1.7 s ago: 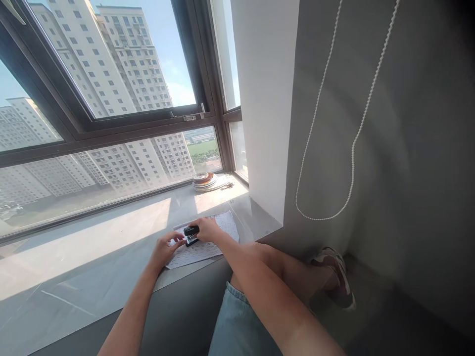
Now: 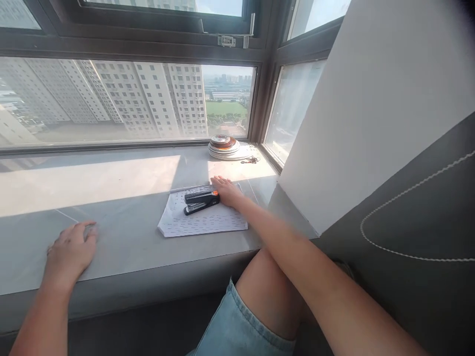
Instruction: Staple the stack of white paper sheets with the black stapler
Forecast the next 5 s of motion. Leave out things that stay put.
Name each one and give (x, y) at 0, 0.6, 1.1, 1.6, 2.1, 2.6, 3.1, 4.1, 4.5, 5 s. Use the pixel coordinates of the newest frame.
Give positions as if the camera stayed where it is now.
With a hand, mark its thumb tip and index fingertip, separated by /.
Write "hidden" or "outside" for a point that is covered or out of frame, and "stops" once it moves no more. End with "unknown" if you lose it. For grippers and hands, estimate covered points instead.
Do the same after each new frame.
black stapler: (202, 202) (202, 202) (202, 202) (198, 204) (199, 202) (203, 203) (204, 205) (180, 205) (181, 211) (219, 203)
stack of white paper sheets: (203, 215) (151, 237) (201, 219) (206, 223) stops
left hand: (92, 225)/(94, 223) (81, 229)/(87, 224) (141, 203)/(147, 191) (180, 206)/(190, 196) (179, 204)/(189, 195) (179, 196)/(185, 197) (175, 194)/(182, 196) (160, 200)/(169, 192) (167, 202)/(172, 193) (176, 206)/(177, 200)
right hand: (218, 190)/(210, 180) (180, 199)/(170, 185) (221, 193)/(212, 185) (213, 210)/(208, 194) (209, 209)/(205, 199) (217, 196)/(211, 198) (213, 194)/(215, 196) (200, 204)/(188, 200) (196, 206)/(185, 206) (220, 202)/(221, 200)

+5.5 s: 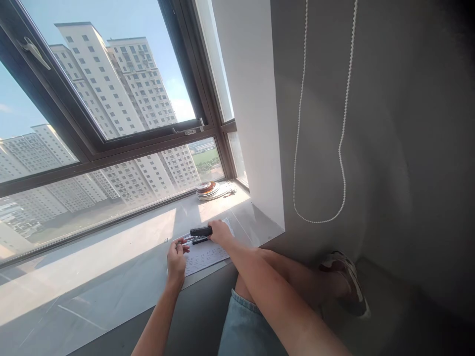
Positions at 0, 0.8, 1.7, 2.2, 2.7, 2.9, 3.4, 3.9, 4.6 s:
black stapler: (201, 234) (197, 235) (197, 235) (197, 235) (197, 235) (197, 235) (193, 235) stops
small strip of staples: hidden (194, 240) (228, 217) (229, 217) (232, 213) (234, 212) (237, 209) stops
left hand: (183, 241)/(184, 240) (194, 241)/(197, 249) (186, 240)/(193, 244) (155, 247)/(158, 245) (163, 247)/(169, 241) (165, 246)/(170, 244) (171, 240)/(171, 237) (174, 240)/(173, 240) (181, 238)/(184, 233)
right hand: (210, 238)/(209, 232) (195, 243)/(190, 245) (233, 218)/(231, 217) (232, 221)/(227, 220) (242, 214)/(239, 215) (238, 217)/(237, 215) (197, 229)/(198, 224) (202, 238)/(194, 231) (204, 238)/(196, 228)

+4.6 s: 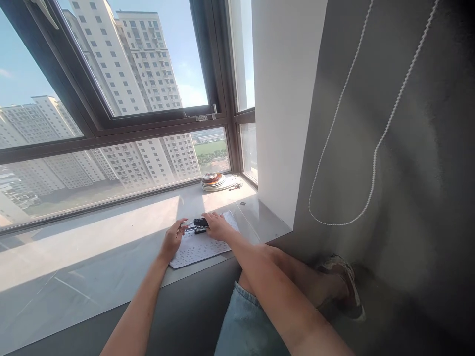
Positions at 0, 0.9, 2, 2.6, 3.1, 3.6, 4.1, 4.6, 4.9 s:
black stapler: (201, 224) (205, 226) (213, 220) (203, 225) (236, 210) (229, 214) stops
left hand: (185, 226)/(188, 221) (192, 230)/(192, 228) (191, 231)/(192, 222) (194, 233)/(192, 224) (192, 231)/(191, 230) (191, 232)/(192, 230) (189, 232)/(190, 231) (186, 231)/(188, 232) (184, 233)/(188, 231)
right hand: (209, 228)/(201, 217) (205, 226)/(201, 222) (209, 219)/(202, 213) (202, 225)/(196, 220) (245, 209)/(241, 203) (238, 215)/(234, 207) (224, 207)/(230, 212) (225, 205)/(232, 215) (231, 206)/(234, 209)

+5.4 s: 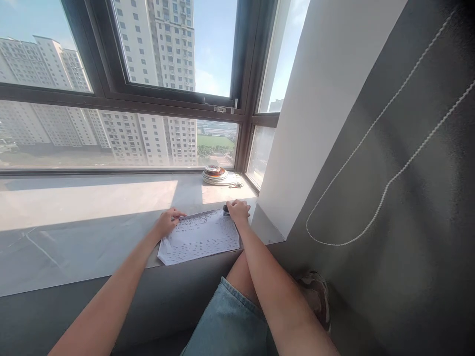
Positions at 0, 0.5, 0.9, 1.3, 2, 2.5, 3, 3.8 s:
right hand: (229, 203)/(230, 208) (227, 203)/(229, 209) (226, 205)/(228, 210) (228, 205)/(227, 212) (221, 209)/(224, 210) (224, 205)/(223, 211) (223, 207)/(224, 211) (224, 203)/(230, 206)

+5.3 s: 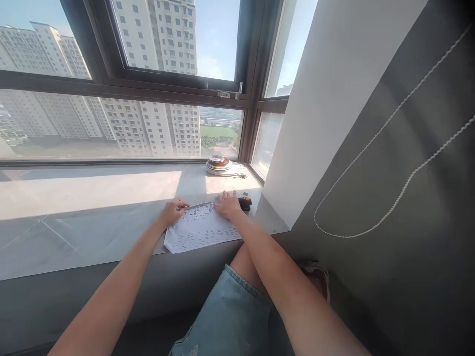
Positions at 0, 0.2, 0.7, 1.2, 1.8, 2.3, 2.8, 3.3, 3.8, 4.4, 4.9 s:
black stapler: (243, 203) (243, 203) (236, 199) (242, 194) (209, 204) (203, 213) (227, 207) (202, 212) stops
stack of white paper sheets: (201, 227) (202, 230) (205, 229) (205, 228) (201, 228) (208, 228) (231, 221) (233, 222) (154, 235) (174, 237) (201, 228)
left hand: (184, 210)/(190, 208) (184, 211)/(190, 208) (184, 210)/(190, 208) (183, 211)/(190, 208) (185, 209)/(188, 206) (185, 207)/(186, 206) (184, 207)/(186, 207) (178, 208)/(180, 206) unknown
right hand: (213, 206)/(218, 198) (214, 200)/(216, 191) (231, 194)/(234, 202) (244, 195)/(244, 195) (208, 207)/(208, 201) (203, 216)/(205, 209) (224, 210)/(225, 205) (248, 200)/(243, 194) (188, 204)/(185, 196) (200, 205)/(198, 197) (221, 201)/(216, 199)

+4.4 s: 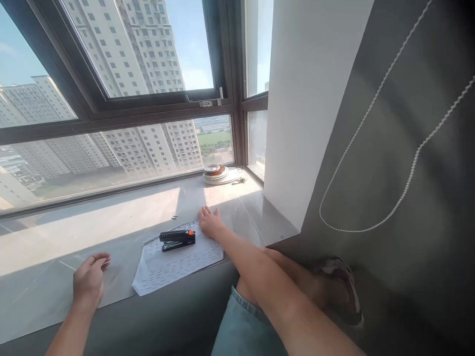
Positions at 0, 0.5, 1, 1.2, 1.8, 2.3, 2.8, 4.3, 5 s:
black stapler: (177, 239) (177, 239) (177, 239) (177, 239) (177, 239) (177, 239) (205, 231) (215, 227) (214, 225)
stack of white paper sheets: (178, 259) (204, 244) (208, 241) (207, 241) (210, 237) (209, 241) (207, 240) stops
left hand: (105, 259)/(105, 257) (178, 231)/(184, 224) (184, 232)/(187, 223) (185, 231)/(186, 223) (185, 230)/(187, 223) (185, 230)/(186, 223) (185, 231)/(187, 223) (204, 272)/(204, 251) (189, 263)/(190, 248)
right hand: (200, 220)/(198, 212) (222, 212)/(217, 210) unknown

